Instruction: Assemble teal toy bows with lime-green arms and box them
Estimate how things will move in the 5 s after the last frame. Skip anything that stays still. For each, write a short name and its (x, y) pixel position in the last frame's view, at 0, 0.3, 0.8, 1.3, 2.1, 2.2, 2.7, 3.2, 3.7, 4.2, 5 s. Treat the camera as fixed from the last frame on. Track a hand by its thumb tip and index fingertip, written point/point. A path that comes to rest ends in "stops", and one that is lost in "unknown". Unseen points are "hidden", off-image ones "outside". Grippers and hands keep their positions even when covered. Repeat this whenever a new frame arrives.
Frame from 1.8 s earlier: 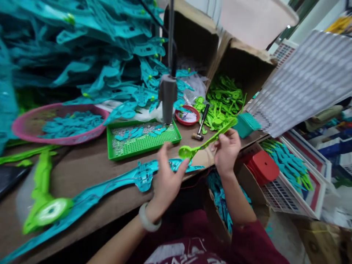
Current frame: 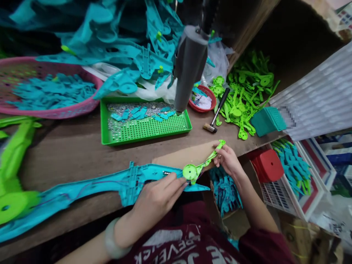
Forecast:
teal toy bow body: (114, 181) (117, 177) (121, 176) (120, 177) (117, 179) (117, 179) (118, 180) (119, 178) (117, 180) (116, 179) (124, 198)
lime-green arm half, hollow inner side: (203, 164) (203, 161) (202, 160) (202, 159) (197, 165) (197, 165) (195, 167) (197, 165) (196, 165) (206, 159) (205, 159)
left hand: (183, 185)/(185, 184) (188, 181)/(185, 178) (188, 181)/(187, 182) (183, 175)/(177, 178) (182, 180)/(180, 186) (182, 181)/(180, 188) (184, 174)/(181, 179) (191, 180)/(189, 185) (179, 173)/(176, 178) (175, 169)/(171, 173) (171, 175)/(169, 176)
right hand: (214, 149)/(214, 147) (214, 145)/(214, 142) (203, 168)/(201, 167) (197, 165)/(198, 168) (196, 166)/(198, 168) (197, 165)/(196, 167) (194, 169)/(191, 171) (194, 169)/(189, 169) (198, 172)/(190, 170) (185, 176)/(184, 175) (184, 178)/(185, 179)

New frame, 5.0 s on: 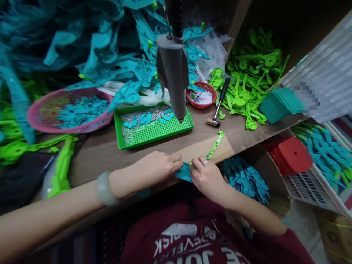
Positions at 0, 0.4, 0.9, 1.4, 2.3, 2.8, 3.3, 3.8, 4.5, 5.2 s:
teal toy bow body: (140, 192) (141, 188) (141, 189) (139, 188) (139, 187) (138, 186) (141, 190) (138, 188) (131, 180) (131, 176)
lime-green arm half, hollow inner side: (211, 153) (210, 154) (210, 154) (210, 154) (210, 155) (210, 154) (210, 155) (210, 154) (210, 154) (202, 153)
left hand: (177, 170)/(176, 171) (174, 168)/(168, 171) (176, 164)/(173, 168) (178, 168)/(175, 171) (179, 167)/(176, 173) (177, 166)/(174, 168) (184, 166)/(183, 171) (175, 169)/(176, 174) (178, 165)/(179, 169) unknown
right hand: (192, 173)/(192, 174) (191, 173)/(192, 175) (192, 173)/(192, 176) (191, 173)/(192, 175) (191, 173)/(191, 175) (191, 173)/(191, 175) (191, 172)/(192, 174) (191, 173)/(191, 175) (188, 175)/(184, 170) (220, 71)/(215, 72)

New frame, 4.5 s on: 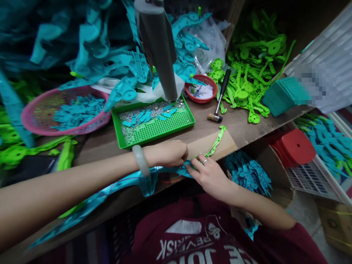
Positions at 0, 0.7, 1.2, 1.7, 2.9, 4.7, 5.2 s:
teal toy bow body: (134, 179) (132, 179) (131, 179) (136, 172) (135, 173) hidden hidden
lime-green arm half, hollow inner side: (212, 150) (205, 149) (205, 149) (211, 144) (207, 146) (186, 136) (186, 136)
clear plastic blade insert: hidden hidden hidden (209, 21) (215, 140) (199, 131) (199, 131)
right hand: (192, 172)/(188, 167) (221, 61)/(215, 63) unknown

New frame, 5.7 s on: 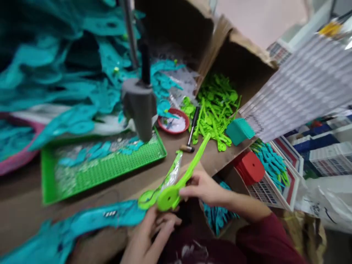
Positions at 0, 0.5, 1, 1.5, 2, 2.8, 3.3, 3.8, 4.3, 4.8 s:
lime-green arm cover half: (186, 176) (166, 195) (159, 188) (161, 186) (162, 187) (170, 182) (167, 185) (164, 188) (164, 191) (165, 188)
clear plastic blade insert: (173, 173) (173, 173) (173, 173) (173, 173) (165, 189) (173, 189) (168, 192) (163, 197) stops
left hand: (162, 224)/(169, 214) (162, 213)/(171, 212) (148, 225)/(139, 197) (149, 223)/(145, 200) (149, 223)/(149, 210) (171, 191)/(172, 187) (155, 205)/(156, 197) (153, 203)/(162, 194) (161, 191)/(161, 195) (156, 207)/(162, 198)
right hand: (180, 181)/(178, 182) (160, 230)/(151, 197) (156, 219)/(147, 199) (153, 222)/(146, 199) (171, 175)/(174, 165) (178, 163)/(178, 165) (173, 170)/(174, 172) (167, 185)/(168, 183) (168, 187)/(168, 185) (167, 184)/(169, 184)

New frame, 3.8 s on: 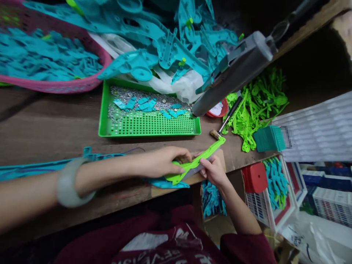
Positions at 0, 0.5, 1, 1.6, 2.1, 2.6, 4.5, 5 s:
lime-green arm cover half: (196, 161) (194, 164) (195, 162) (193, 163) (187, 165) (187, 165) hidden (193, 166)
grey hanging electric screwdriver: (234, 73) (234, 73) (234, 73) (234, 73) (216, 85) (238, 85) (255, 135) (268, 129)
left hand: (184, 170)/(190, 165) (193, 163)/(190, 166) (183, 174)/(187, 169) (188, 172)/(185, 172) (171, 120)/(173, 123) (177, 121)/(178, 121) unknown
right hand: (199, 159)/(195, 158) (198, 162)/(194, 160) (198, 159)/(195, 159) (215, 142)/(208, 151) (199, 106)/(187, 91) (208, 94)/(210, 75) (231, 129)/(233, 126) (229, 121)/(231, 111)

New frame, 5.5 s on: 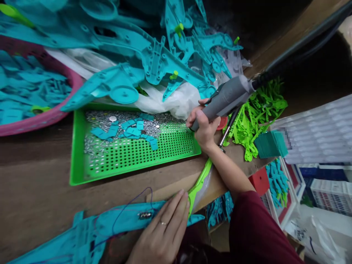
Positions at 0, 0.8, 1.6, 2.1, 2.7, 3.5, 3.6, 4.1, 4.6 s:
teal toy bow body: (62, 245) (62, 245) (62, 245) (62, 245) (62, 245) outside outside outside outside
lime-green arm cover half: (198, 186) (198, 187) (197, 187) (200, 186) (195, 200) (203, 200) stops
clear plastic blade insert: (203, 190) (201, 196) (203, 189) (206, 188) (207, 194) (208, 202) stops
grey hanging electric screwdriver: (223, 100) hidden (233, 125) hidden hidden hidden hidden hidden hidden
left hand: (178, 227)/(190, 206) (186, 221)/(192, 204) (172, 224)/(187, 204) (180, 220)/(187, 203) (179, 234)/(186, 211) (120, 233)/(121, 231) (112, 237)/(114, 232) outside/(117, 257) (96, 257)/(104, 253)

